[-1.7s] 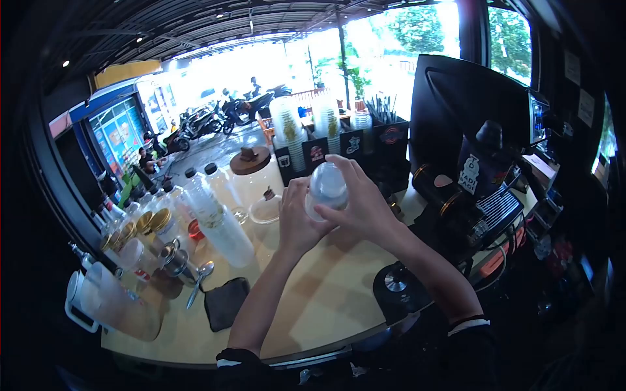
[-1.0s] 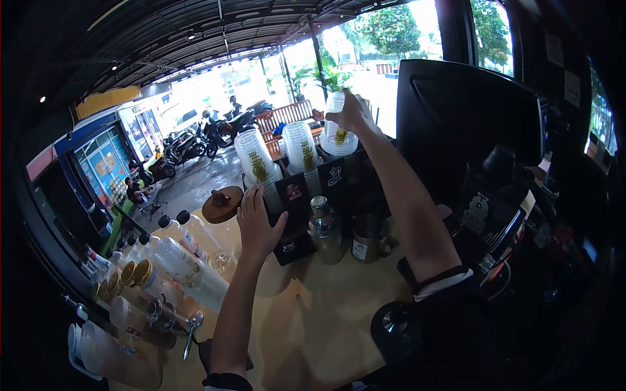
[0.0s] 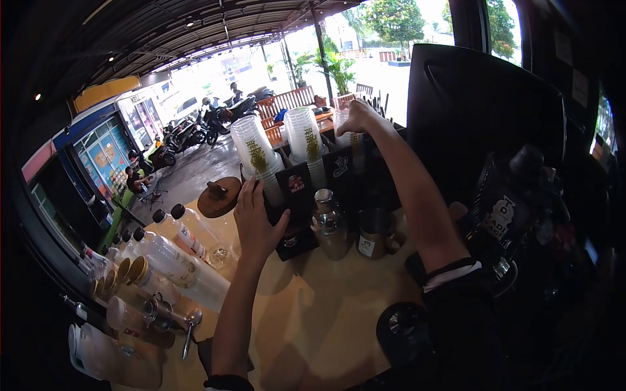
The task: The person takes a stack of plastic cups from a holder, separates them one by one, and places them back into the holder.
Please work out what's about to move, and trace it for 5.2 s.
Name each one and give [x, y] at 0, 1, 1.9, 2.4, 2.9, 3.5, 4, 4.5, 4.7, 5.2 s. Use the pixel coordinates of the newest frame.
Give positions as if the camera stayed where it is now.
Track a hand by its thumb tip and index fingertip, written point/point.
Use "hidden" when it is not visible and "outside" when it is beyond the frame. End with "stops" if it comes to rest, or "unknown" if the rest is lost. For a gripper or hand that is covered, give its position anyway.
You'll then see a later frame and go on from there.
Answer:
stack of clear plastic cups: [168, 256] [168, 256] [170, 276] [172, 273] [139, 244] [203, 344] [263, 371] [274, 378] [280, 378] [286, 372]
left hand: [285, 209]/[261, 179] [206, 306]/[193, 296] [199, 302]/[172, 279] [201, 304]/[178, 281] [199, 304]/[164, 276] [205, 352]/[195, 321] [248, 374]/[247, 351] [283, 385]/[256, 356] [288, 388]/[259, 357] [275, 379]/[263, 355]
right hand: [337, 133]/[343, 105] [217, 280]/[218, 251] [183, 308]/[181, 266] [184, 308]/[184, 265] [158, 286]/[147, 229] [262, 353]/[244, 337] [313, 347]/[307, 343] [312, 366]/[295, 353] [320, 364]/[305, 352] [332, 355]/[319, 344]

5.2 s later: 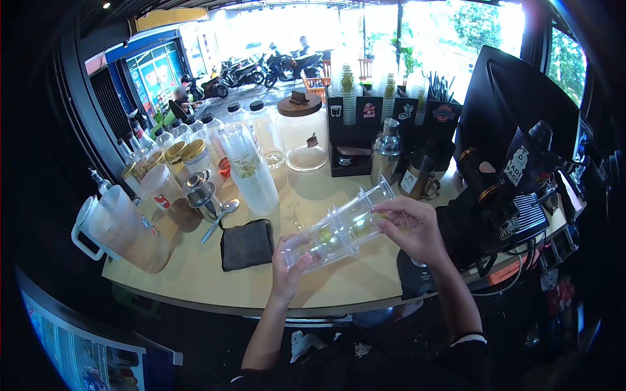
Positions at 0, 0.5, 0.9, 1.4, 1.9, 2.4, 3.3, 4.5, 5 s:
left hand: [309, 253]/[302, 232] [314, 251]/[316, 233] [298, 248]/[314, 240] [298, 243]/[315, 237] [305, 249]/[305, 230] [326, 264]/[298, 229] [316, 261]/[294, 230] [307, 245]/[308, 227] [310, 232]/[317, 228]
right hand: [380, 222]/[375, 205] [375, 222]/[374, 198] [376, 205]/[368, 176] [359, 212]/[349, 186] [366, 214]/[355, 199] [359, 236]/[357, 214] [371, 214]/[362, 191] [360, 216]/[352, 196] [356, 218]/[345, 201]

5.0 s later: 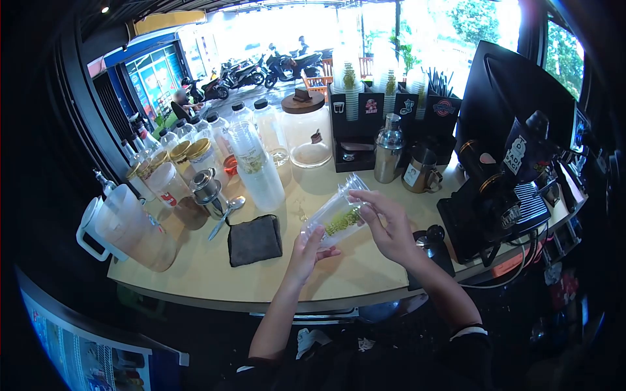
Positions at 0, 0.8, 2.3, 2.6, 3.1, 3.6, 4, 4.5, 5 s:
stack of clear plastic cups: [335, 214] [343, 169] [421, 73] [418, 78] stops
stack of clear plastic cups: [249, 152] [249, 152] [249, 152] [249, 152] [249, 152] [249, 152] [252, 153] [245, 126] [236, 153]
left hand: [318, 223]/[324, 220] [353, 182]/[299, 143] unknown
right hand: [363, 207]/[352, 191] [365, 198]/[378, 147] [411, 63]/[416, 46] [407, 72]/[411, 57] [409, 65]/[418, 50] [274, 165]/[277, 125] [248, 184]/[260, 142] [234, 163]/[249, 130] [273, 173]/[252, 123]

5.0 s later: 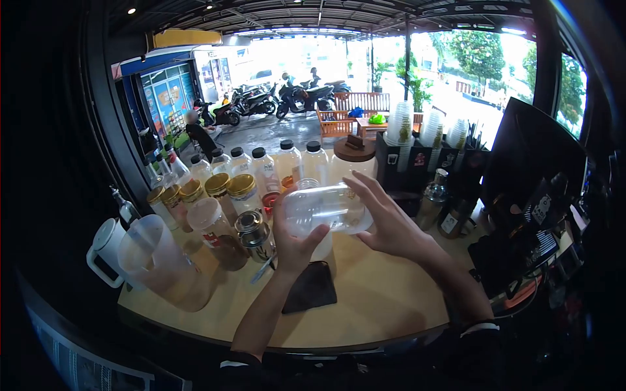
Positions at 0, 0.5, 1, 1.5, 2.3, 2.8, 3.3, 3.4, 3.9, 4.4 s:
stack of clear plastic cups: [327, 209] [385, 262] [401, 281] [409, 277] [419, 284] [415, 282] [411, 283] [411, 283] [416, 282] [414, 279]
left hand: [329, 225]/[294, 185] [377, 285]/[364, 248] [393, 305]/[379, 273] [393, 301]/[377, 273] [402, 309]/[386, 279] [398, 307]/[383, 279] [399, 306]/[384, 278] [400, 305]/[385, 278] [406, 307]/[390, 275] [396, 302]/[382, 273]
right hand: [361, 231]/[350, 181] [419, 261]/[411, 249] [434, 278]/[433, 271] [445, 263]/[445, 254] [452, 272]/[448, 248] [449, 258]/[443, 251] [441, 263]/[435, 254] [436, 271]/[431, 262] [438, 277]/[435, 263] [447, 265]/[444, 251]

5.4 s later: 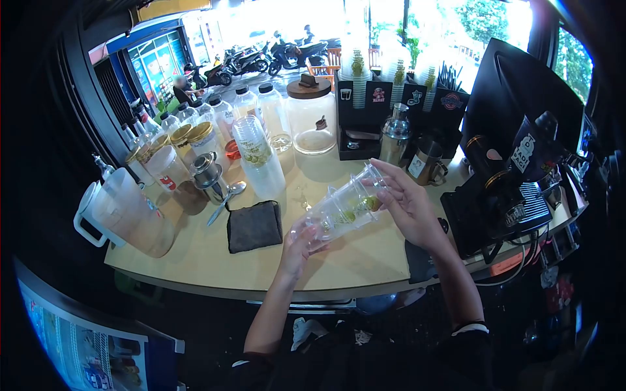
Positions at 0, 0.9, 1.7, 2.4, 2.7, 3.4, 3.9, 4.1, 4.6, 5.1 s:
stack of clear plastic cups: [342, 206] [348, 212] [347, 213] [349, 205] [341, 204] [407, 108] [436, 41] [432, 47] [429, 66] [427, 68]
left hand: [313, 225]/[316, 212] [344, 241]/[318, 204] [337, 243]/[316, 203] [344, 228]/[315, 185] [349, 209]/[330, 192] [412, 139]/[382, 79] [392, 98]/[386, 68] [392, 101]/[388, 71] [391, 102]/[389, 72] [388, 105]/[387, 74]
right hand: [380, 188]/[372, 162] [375, 199]/[370, 171] [378, 199]/[375, 174] [370, 202]/[375, 172] [364, 211]/[380, 181] [400, 112]/[428, 75] [422, 32]/[441, 15] [420, 38]/[434, 21] [420, 56]/[431, 42] [418, 61]/[437, 44]

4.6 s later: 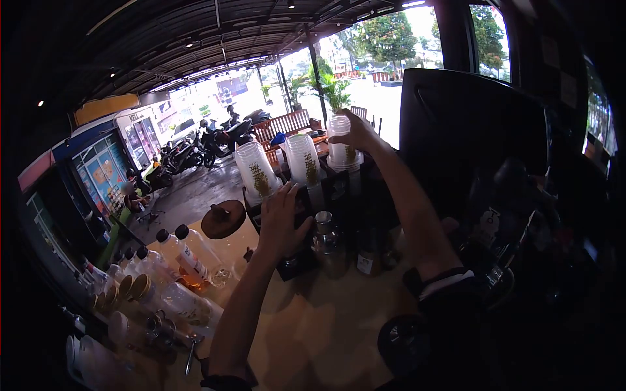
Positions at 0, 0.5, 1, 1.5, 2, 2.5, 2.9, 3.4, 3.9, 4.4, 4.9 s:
stack of clear plastic cups: [187, 302] [187, 302] [187, 302] [196, 303] [175, 282] [204, 335] [277, 367] [299, 373] [306, 377] [306, 374] [305, 369]
left hand: [309, 217]/[295, 183] [306, 227]/[292, 190] [188, 319]/[174, 306] [214, 344]/[179, 315] [212, 340]/[175, 309] [192, 359]/[174, 328] [276, 384]/[256, 359] [295, 387]/[277, 367] outside/[278, 374] [314, 389]/[283, 369] [287, 381]/[283, 362]
right hand: [328, 136]/[337, 110] [328, 144]/[344, 109] [215, 298]/[218, 275] [204, 337]/[193, 289] [173, 326]/[176, 281] [223, 359]/[209, 318] [309, 367]/[304, 358] [331, 361]/[324, 357] [344, 359]/[325, 344] [334, 366]/[317, 346] [328, 377]/[321, 362]

